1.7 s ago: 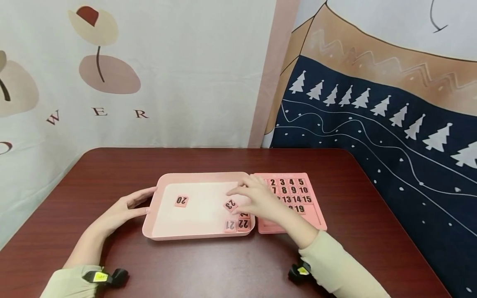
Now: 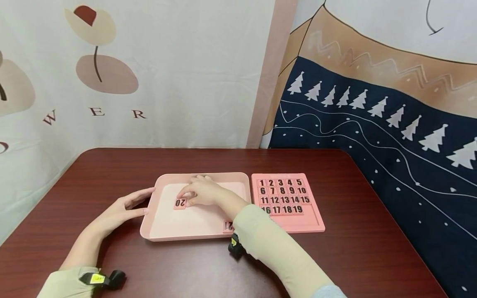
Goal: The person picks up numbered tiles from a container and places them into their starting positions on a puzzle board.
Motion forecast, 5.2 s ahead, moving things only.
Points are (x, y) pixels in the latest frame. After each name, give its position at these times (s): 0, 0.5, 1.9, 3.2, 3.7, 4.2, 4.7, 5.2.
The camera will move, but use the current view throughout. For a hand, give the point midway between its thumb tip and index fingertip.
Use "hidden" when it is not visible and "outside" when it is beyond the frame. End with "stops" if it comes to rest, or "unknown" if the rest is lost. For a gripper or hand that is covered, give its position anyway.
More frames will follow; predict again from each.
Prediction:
pink number 20 tile: (180, 203) (180, 207) (249, 195) (309, 206) stops
right hand: (174, 203) (175, 205) (245, 197) (304, 211) (305, 215) (304, 214) (282, 201) (248, 201)

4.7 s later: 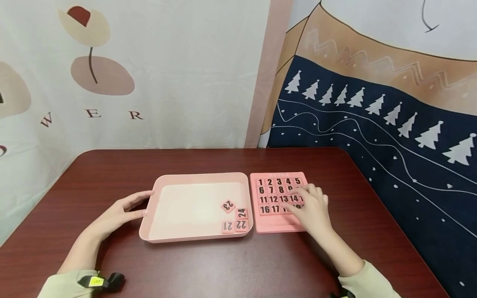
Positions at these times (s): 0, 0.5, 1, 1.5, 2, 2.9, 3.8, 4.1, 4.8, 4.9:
pink number 21 tile: (228, 226) (228, 226) (228, 226) (228, 226) (228, 223) (263, 209) (269, 216) (268, 213) (266, 219) (267, 220)
right hand: (280, 200) (246, 201) (224, 222) (222, 228) (221, 226) (255, 213) (262, 220) stops

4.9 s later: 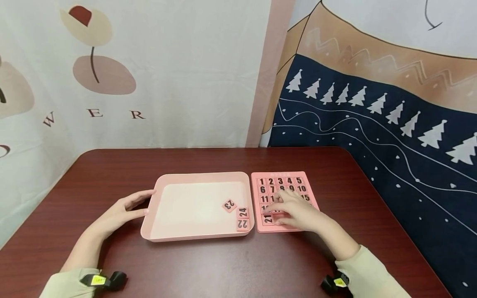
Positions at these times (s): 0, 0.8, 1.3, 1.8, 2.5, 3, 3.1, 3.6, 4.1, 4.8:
right hand: (263, 219) (263, 221) (263, 223) (264, 224) (264, 223) (265, 224) (265, 225) (263, 223) (251, 213) (235, 226)

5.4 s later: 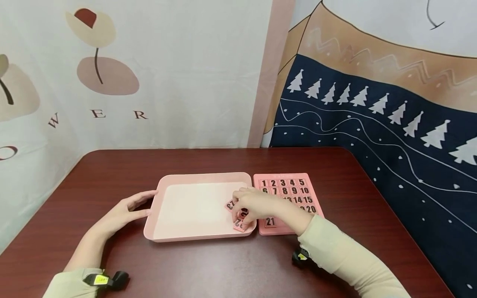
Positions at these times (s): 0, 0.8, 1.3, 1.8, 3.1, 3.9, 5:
pink number 22 tile: (241, 224) (239, 225) (236, 221) (255, 209) (282, 220) stops
right hand: (232, 227) (234, 225) (232, 221) (252, 214) (278, 228) (278, 229) (252, 208)

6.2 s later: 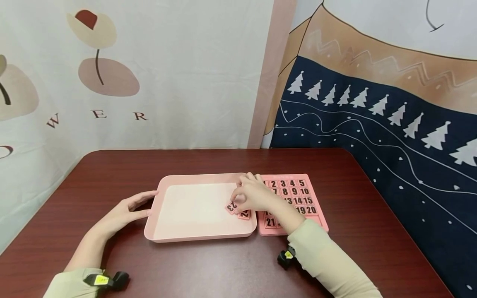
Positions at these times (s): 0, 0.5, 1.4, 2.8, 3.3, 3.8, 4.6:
pink number 23 tile: (232, 207) (233, 206) (258, 203) (294, 215) (297, 220) stops
right hand: (225, 209) (228, 208) (253, 207) (287, 219) (291, 219) (290, 219) (287, 226)

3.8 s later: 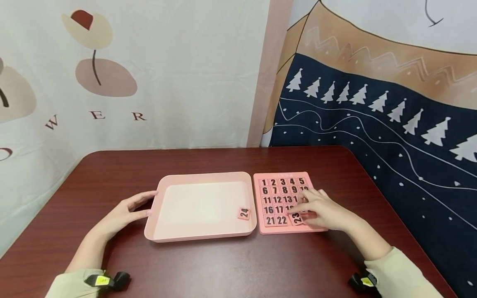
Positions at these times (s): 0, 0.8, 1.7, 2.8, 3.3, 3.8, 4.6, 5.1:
right hand: (290, 218) (287, 224) (287, 224) (287, 225) (286, 224) (283, 223) (238, 211) (238, 217)

